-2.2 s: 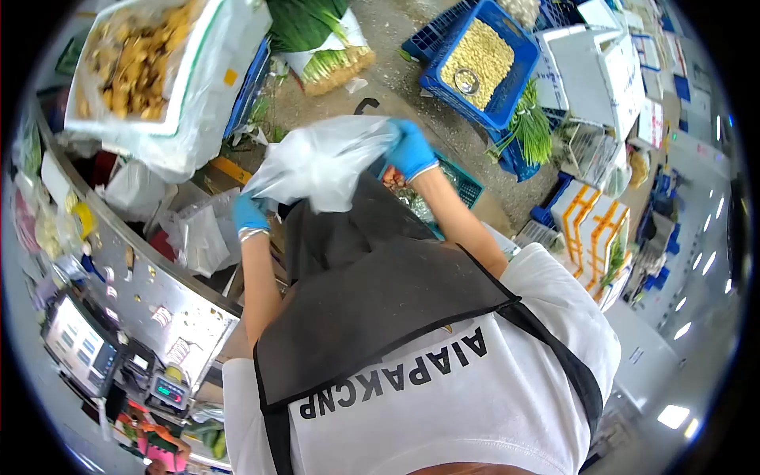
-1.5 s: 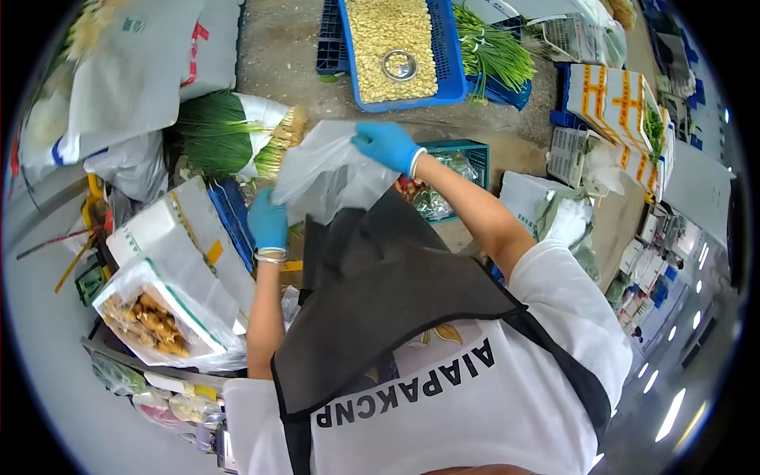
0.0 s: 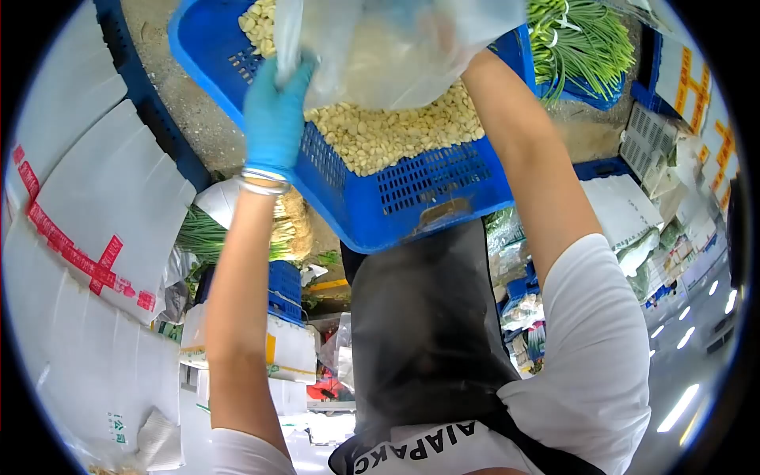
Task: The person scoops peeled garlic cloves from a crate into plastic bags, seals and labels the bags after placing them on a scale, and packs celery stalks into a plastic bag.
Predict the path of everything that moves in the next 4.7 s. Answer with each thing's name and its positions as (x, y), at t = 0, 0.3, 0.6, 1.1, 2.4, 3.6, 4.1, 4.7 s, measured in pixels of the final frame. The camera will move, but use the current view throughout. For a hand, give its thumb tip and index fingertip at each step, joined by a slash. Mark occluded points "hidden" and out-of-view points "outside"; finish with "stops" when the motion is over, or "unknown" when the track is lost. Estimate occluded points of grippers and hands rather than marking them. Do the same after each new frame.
large clear plastic bag: (386, 47) (387, 34) (386, 34) (353, 44) (343, 62) (342, 47) (344, 64) (333, 52)
small steel bowl: hidden hidden (411, 138) (441, 99) (467, 116) (464, 100) (374, 161) (384, 89)
left hand: (311, 67)/(305, 60) (298, 86)/(295, 77) (316, 120)/(309, 103) (289, 89)/(293, 83) (250, 100)/(267, 102) (260, 95)/(268, 89) (258, 103)/(272, 107) (256, 92)/(269, 90)
right hand: (424, 44)/(414, 31) (427, 96)/(414, 85) (432, 134)/(419, 108) (472, 113)/(468, 81) (474, 135)/(480, 109) (472, 125)/(481, 91) (386, 139)/(380, 144) (426, 97)/(413, 61)

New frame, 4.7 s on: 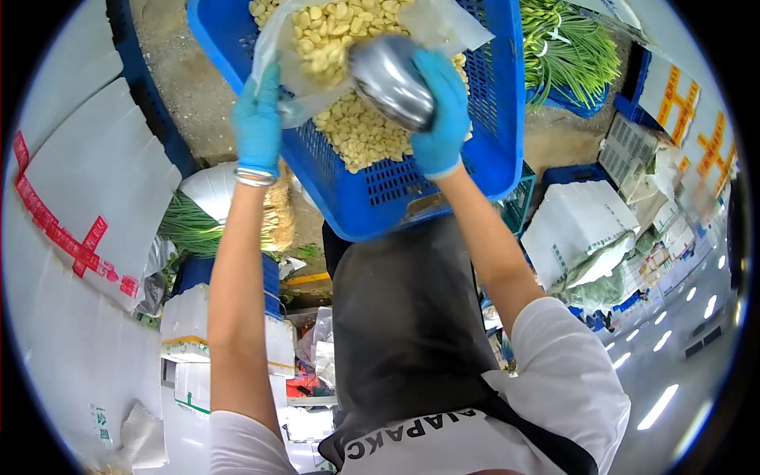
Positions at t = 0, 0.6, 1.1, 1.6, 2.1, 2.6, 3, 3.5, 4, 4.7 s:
large clear plastic bag: (350, 42) (351, 58) (342, 48) (346, 57) (341, 58) (323, 45) (336, 42) (345, 29) (359, 37) (492, 449)
small steel bowl: (392, 81) (356, 153) (350, 22) (396, 95) (366, 160) (326, 35) (390, 112) (386, 55) (444, 143) hidden
left hand: (274, 70)/(284, 71) (270, 78)/(276, 73) (296, 70)/(302, 66) (260, 79)/(266, 70) (265, 77)/(270, 69) (266, 71)/(271, 63) (266, 72)/(270, 65) (283, 79)/(282, 69) (296, 106)/(292, 89) outside
right hand: (431, 91)/(427, 58) (377, 139)/(366, 133) (393, 33)/(384, 3) (393, 101)/(399, 87) (374, 135)/(370, 136) (373, 38)/(352, 6) (406, 124)/(406, 112) (405, 92)/(403, 58) (437, 78)/(497, 53) (562, 381)/(556, 383)

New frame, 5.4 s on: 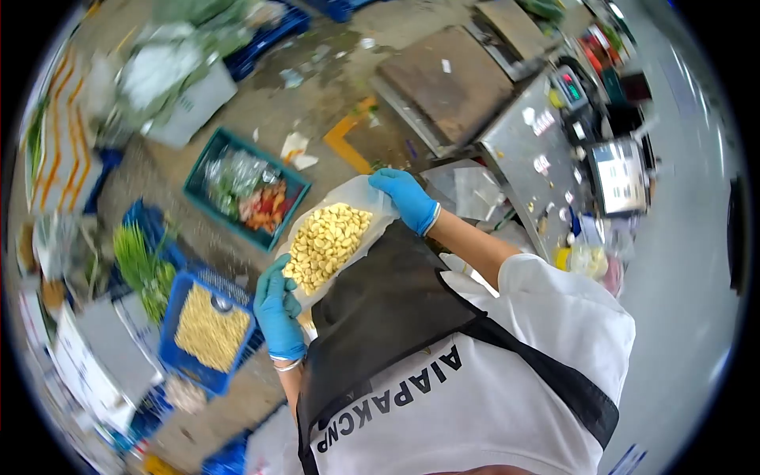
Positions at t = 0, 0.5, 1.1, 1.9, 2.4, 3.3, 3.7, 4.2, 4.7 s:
large clear plastic bag: (330, 240) (516, 67) (488, 50) (466, 69) (479, 58) (456, 74) (451, 79) (465, 73) (454, 79)
left hand: (277, 274)/(284, 261) (480, 26)/(479, 30) (471, 29)/(453, 20) (476, 55)/(474, 52) (479, 46)/(468, 42) (465, 68)/(462, 66) (460, 73)/(454, 70) (487, 54)/(486, 50) (472, 63)/(469, 60)
right hand: (371, 179)/(368, 189) (547, 79)/(542, 78) (528, 67)/(537, 72) (479, 81)/(476, 83) (506, 60)/(502, 64) (484, 68)/(483, 70) (479, 65)/(478, 68) (486, 57)/(480, 54) (479, 67)/(479, 67)

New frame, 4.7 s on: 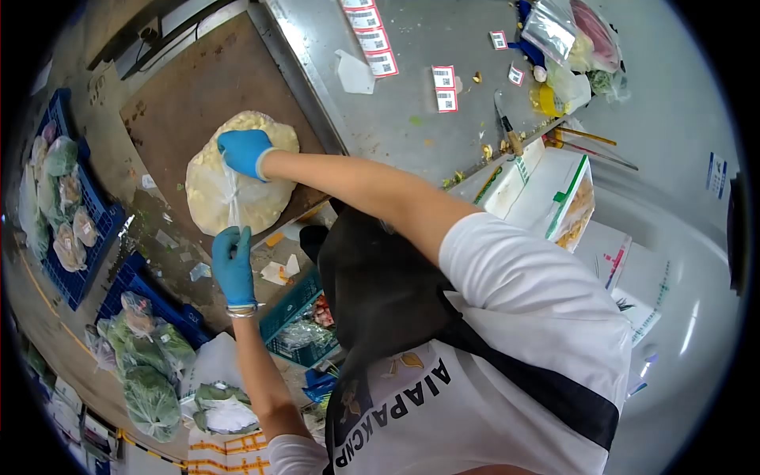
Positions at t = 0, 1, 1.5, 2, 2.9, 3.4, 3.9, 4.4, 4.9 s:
large clear plastic bag: (241, 175) (241, 175) (241, 175) (241, 175) (256, 153) (175, 210) (71, 240) (72, 250) (72, 250)
short barcode label strip with backing: (445, 95) (414, 116) (364, 154) (230, 253) (156, 359) (131, 370) (92, 357) (104, 366) (159, 375)
red-bordered barcode sticker: (443, 77) (443, 77) (361, 132) (236, 128) hidden hidden hidden hidden hidden
left hand: (247, 235)/(239, 234) (426, 112)/(417, 110) (367, 154)/(358, 150) (228, 275)/(227, 265) (160, 382)/(160, 371) (134, 384)/(133, 379) (93, 371)/(93, 365) (109, 381)/(108, 375) (165, 388)/(168, 387)
right hand: (227, 159)/(224, 147) (453, 75)/(454, 59) (377, 122)/(376, 123) (239, 145)/(231, 139) (225, 182)/(240, 157) (101, 259)/(105, 248) (38, 292)/(41, 283) (83, 358)/(95, 356) (161, 383)/(163, 379)

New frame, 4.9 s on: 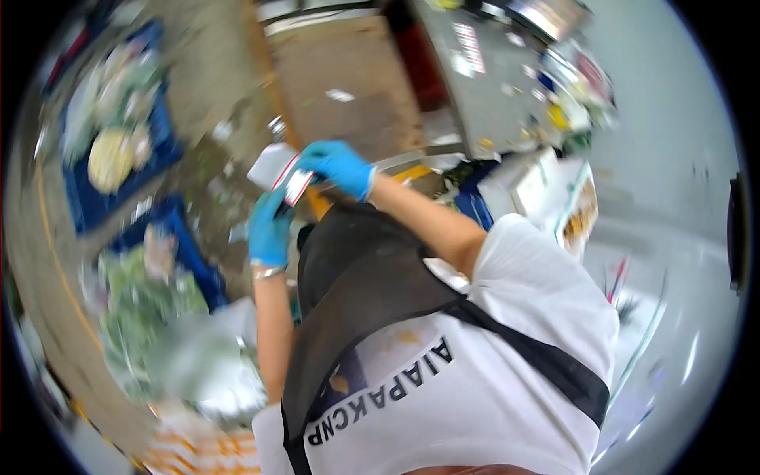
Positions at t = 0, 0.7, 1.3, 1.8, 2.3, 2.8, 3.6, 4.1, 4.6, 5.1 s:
small steel bowl: hidden hidden hidden hidden (418, 352) (418, 352) (418, 354) (407, 329) (411, 338) (416, 347)
small clear plastic bag: hidden hidden (500, 165) (501, 232) (498, 284) (486, 347) (479, 360) (470, 358) (453, 387) (433, 371)
short barcode label strip with backing: (283, 175) (488, 116) stops
left hand: (277, 193)/(281, 194) (494, 117)/(488, 117) (514, 183)/(507, 179) (503, 223)/(501, 225) (496, 277)/(491, 277) (496, 315)/(498, 310) (497, 353)/(493, 353) (483, 358)/(481, 355) (464, 382)/(462, 381) (446, 362)/(444, 364)
right hand: (303, 161)/(299, 166) (502, 176)/(502, 174) (496, 185)/(494, 182) (499, 249)/(499, 246) (499, 295)/(496, 297) (482, 374)/(483, 372) (439, 374)/(428, 376) (417, 358)/(416, 356) (425, 357)/(424, 356) (429, 374)/(426, 372)

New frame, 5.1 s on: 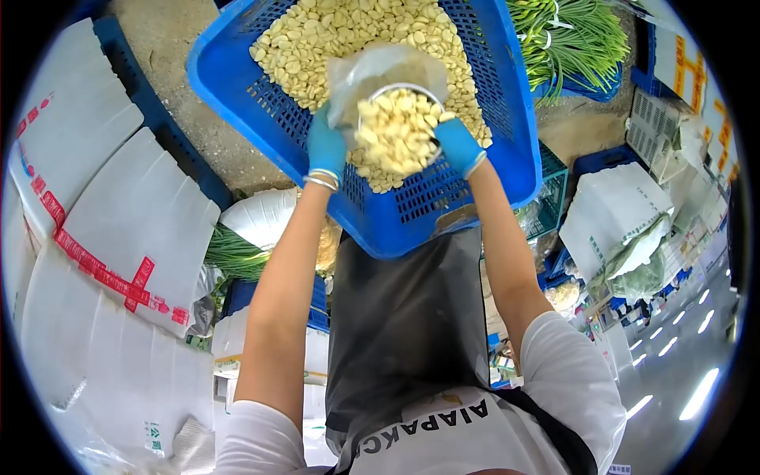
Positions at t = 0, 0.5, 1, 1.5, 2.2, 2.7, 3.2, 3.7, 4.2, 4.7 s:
small steel bowl: (400, 125) (459, 102) (456, 121) (456, 121) hidden hidden hidden hidden hidden hidden
small clear plastic bag: (382, 83) (381, 81) (500, 399) (481, 453) (469, 429) (454, 398) (455, 401) (455, 401) (451, 386) (449, 382)
left hand: (332, 130)/(329, 100) (341, 131)/(338, 117) (419, 442)/(428, 435) (457, 472)/(462, 460) (488, 430)/(486, 426) (470, 394)/(469, 390) (470, 388)/(474, 378) (463, 408)/(470, 400) (469, 397)/(469, 394) (467, 398)/(470, 393)
right hand: (425, 126)/(419, 110) (469, 136)/(495, 104) (507, 314)/(562, 227) (493, 440)/(490, 437) (458, 428)/(458, 424) (444, 404)/(442, 400) (436, 413)/(435, 408) (452, 418)/(454, 417) (458, 376)/(457, 374) (451, 410)/(450, 405)

